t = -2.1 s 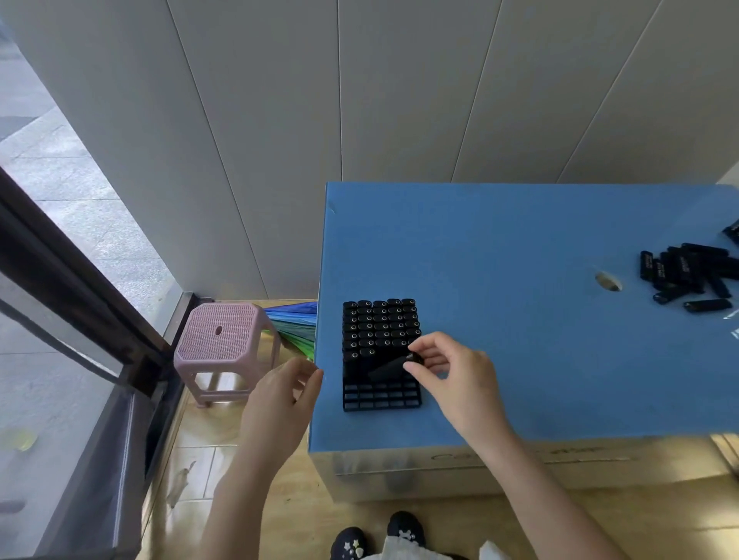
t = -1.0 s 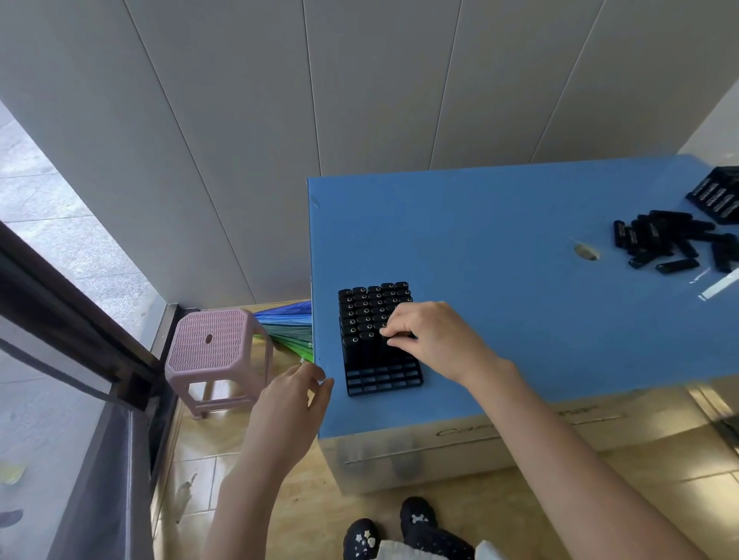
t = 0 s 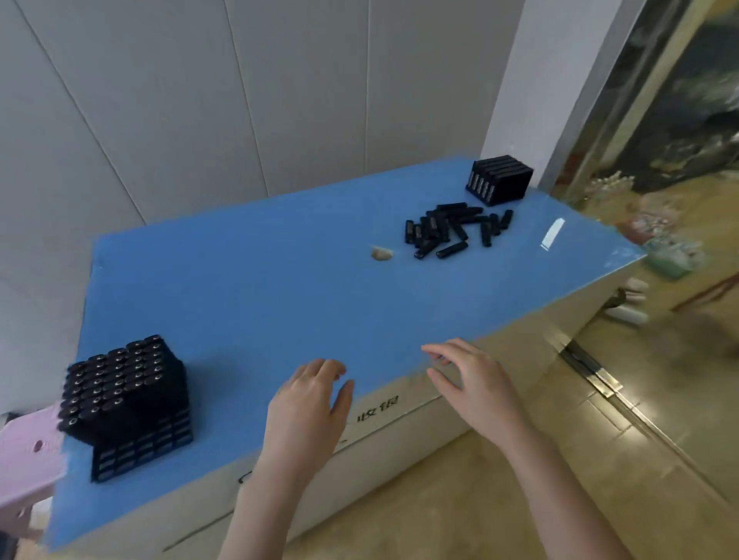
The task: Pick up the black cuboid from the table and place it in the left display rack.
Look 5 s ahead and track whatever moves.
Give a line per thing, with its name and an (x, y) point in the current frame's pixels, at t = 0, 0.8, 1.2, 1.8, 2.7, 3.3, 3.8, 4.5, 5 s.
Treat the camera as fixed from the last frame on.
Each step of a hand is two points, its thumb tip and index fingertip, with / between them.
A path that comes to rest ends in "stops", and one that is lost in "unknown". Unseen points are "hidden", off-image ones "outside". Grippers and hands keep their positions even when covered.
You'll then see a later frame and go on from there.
black cuboid lighter: (506, 219) (506, 219) (506, 219) (499, 215) (504, 229) (416, 396) (261, 445) (148, 399) (124, 410)
black cuboid lighter: (494, 224) (494, 224) (494, 224) (499, 219) (499, 232) (399, 409) (174, 555) outside outside
black cuboid lighter: (451, 249) (451, 249) (451, 249) (458, 247) (461, 282) (414, 497) outside outside outside
black cuboid lighter: (428, 248) (428, 248) (428, 248) (446, 249) (454, 295) (407, 505) outside outside outside
left hand: (350, 367)/(347, 354) (473, 271)/(459, 262) (468, 255)/(425, 233) (467, 250)/(451, 248) (460, 263)/(462, 265) (410, 411)/(409, 449) (190, 541)/outside (28, 485)/outside (7, 471)/outside
right hand: (429, 366)/(419, 347) (533, 265)/(526, 252) (513, 223)/(523, 214) (495, 221)/(500, 209) (490, 233)/(485, 231) (387, 401)/(372, 413) (241, 445)/(243, 458) (155, 397)/(146, 393) (140, 403)/(129, 392)

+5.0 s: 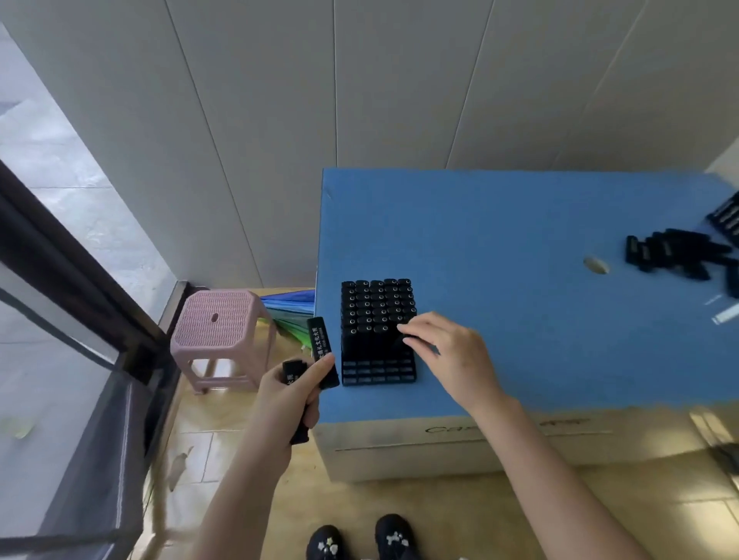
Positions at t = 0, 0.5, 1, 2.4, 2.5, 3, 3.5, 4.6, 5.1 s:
black cuboid lighter: (323, 352) (335, 352) (383, 359) (410, 335) (412, 336) (412, 336) (412, 336) hidden hidden
black cuboid lighter: (296, 400) (304, 399) (346, 400) (329, 394) (330, 394) (342, 376) (355, 375) (351, 349) (350, 346)
black cuboid lighter: (297, 405) (304, 405) (344, 406) (328, 402) (330, 402) (336, 399) (338, 401) (290, 388) (341, 367)
left hand: (332, 357)/(310, 384) (347, 360)/(326, 383) (387, 365)/(388, 380) (332, 375)/(345, 359) (337, 375)/(346, 356) (344, 364)/(351, 355) (350, 362)/(362, 350) (280, 353)/(302, 358) (335, 361)/(344, 360)
right hand: (405, 338)/(399, 325) (395, 338)/(387, 326) (388, 360)/(358, 375) (414, 333)/(405, 322) (394, 352)/(386, 344) (341, 390)/(342, 386) (357, 368)/(341, 398) (348, 347)/(350, 345) (358, 367)/(352, 353)

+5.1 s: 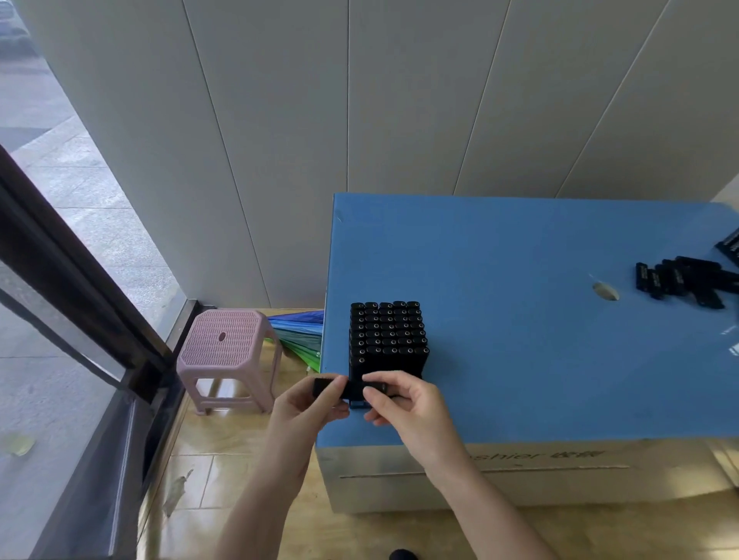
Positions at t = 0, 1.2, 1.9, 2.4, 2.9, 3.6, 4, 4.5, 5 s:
black cuboid lighter: (350, 389) (374, 372) (374, 369) hidden hidden hidden hidden hidden hidden
black cuboid lighter: hidden hidden hidden (729, 287) (729, 287) (729, 287) (729, 287) (722, 287) outside
black cuboid lighter: hidden hidden hidden (643, 276) (643, 276) (643, 276) (645, 274) (634, 273) (653, 294)
left hand: (344, 382)/(353, 382) (325, 408)/(325, 396) (386, 399)/(384, 371) (684, 466)/(664, 431) outside/(738, 413) (709, 303)/(683, 289) (664, 288)/(642, 272) (644, 287)/(633, 273) (668, 290)/(669, 296)
right hand: (367, 389)/(361, 375) (378, 368)/(372, 360) (454, 405)/(454, 370) outside outside outside outside outside/(737, 279) outside

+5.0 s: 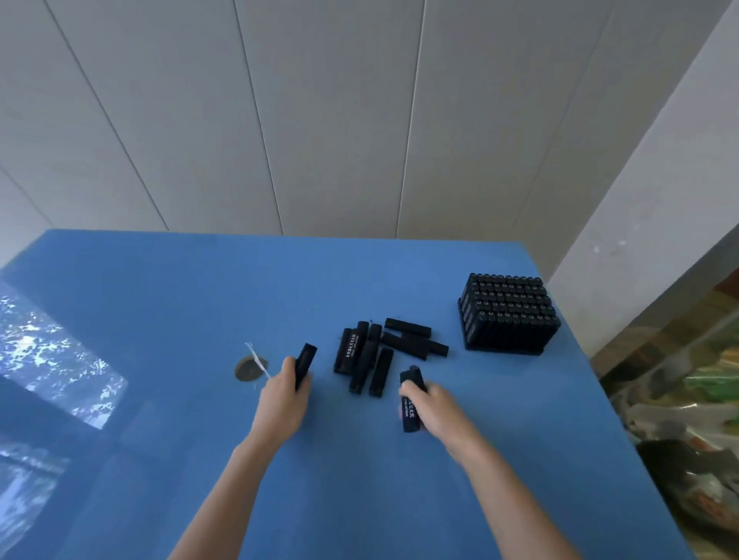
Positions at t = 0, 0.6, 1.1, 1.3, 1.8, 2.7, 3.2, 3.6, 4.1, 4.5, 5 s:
black cuboid lighter: (416, 387) (206, 517) outside outside outside outside outside stops
black cuboid lighter: (409, 403) (188, 501) outside outside outside outside outside outside outside outside outside
black cuboid lighter: (304, 365) (84, 555) outside outside outside outside outside outside outside outside outside
black cuboid lighter: (298, 374) outside outside outside outside outside outside outside outside outside outside
left hand: (306, 372)/(295, 381) (110, 540)/(117, 551) outside outside outside outside outside outside outside outside outside
right hand: (396, 384)/(409, 402) (171, 486)/(160, 496) outside outside outside outside outside outside outside outside outside

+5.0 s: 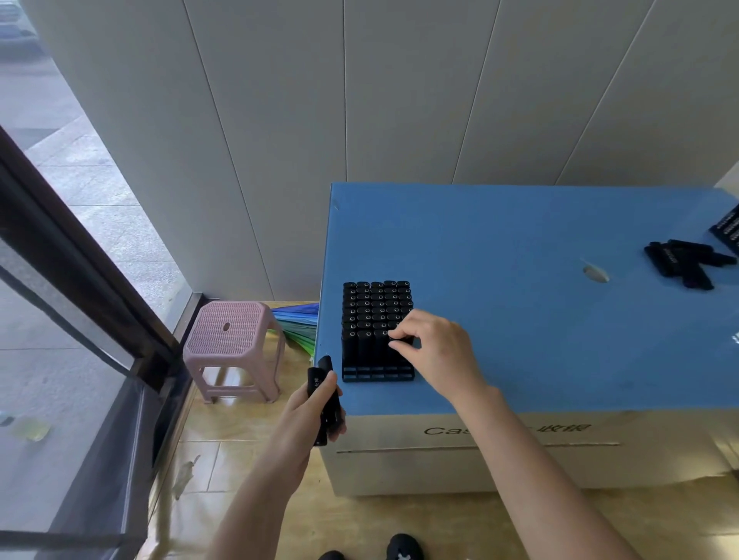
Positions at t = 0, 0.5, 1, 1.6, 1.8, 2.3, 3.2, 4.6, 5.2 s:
black cuboid lighter: (329, 393) (344, 387) (375, 370) (428, 350) (423, 344) (409, 341) hidden hidden hidden
black cuboid lighter: (318, 404) (323, 388) (350, 380) (322, 384) (315, 383) (329, 377) (366, 368) (351, 351) hidden
left hand: (337, 372)/(343, 396) (360, 368)/(351, 384) (376, 353)/(374, 383) (320, 364)/(331, 375) (314, 364)/(327, 371) (330, 355)/(341, 359) (342, 371)/(346, 365) (396, 388)/(393, 385) (730, 447)/(712, 435)
right hand: (389, 341)/(391, 337) (398, 341)/(392, 323) (378, 388)/(379, 367) (439, 345)/(437, 336) (422, 344)/(425, 333) (416, 338)/(412, 332) (384, 352)/(385, 352) (467, 392)/(458, 379) outside

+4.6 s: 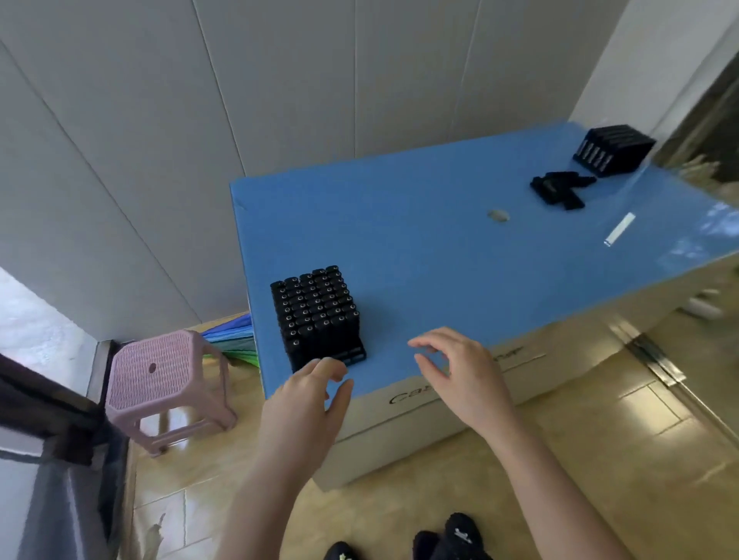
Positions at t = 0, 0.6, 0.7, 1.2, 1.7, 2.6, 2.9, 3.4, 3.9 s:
black cuboid lighter: hidden (571, 197) (571, 197) (571, 197) (571, 197) (625, 192) (640, 185) (609, 189) (572, 296)
black cuboid lighter: hidden (562, 196) (562, 196) (562, 196) (562, 196) (617, 192) (633, 185) (603, 194) (561, 304)
bunch of black cuboid lighters: hidden (545, 191) (545, 191) (545, 191) (545, 191) (544, 182) (553, 181) (574, 240) (581, 369)
left hand: (351, 372)/(347, 369) (622, 328)/(609, 323) (644, 328)/(628, 322) (627, 245)/(615, 245) (575, 205)/(562, 203) (549, 186)/(531, 189) (548, 192)/(551, 189) (569, 229)/(570, 234) (565, 335)/(574, 355)
right hand: (417, 353)/(407, 344) (694, 327)/(678, 319) (712, 323)/(696, 314) (669, 249)/(656, 244) (589, 191)/(596, 181) (628, 197)/(620, 200) (635, 188)/(635, 188) (605, 185)/(600, 190) (570, 295)/(564, 310)

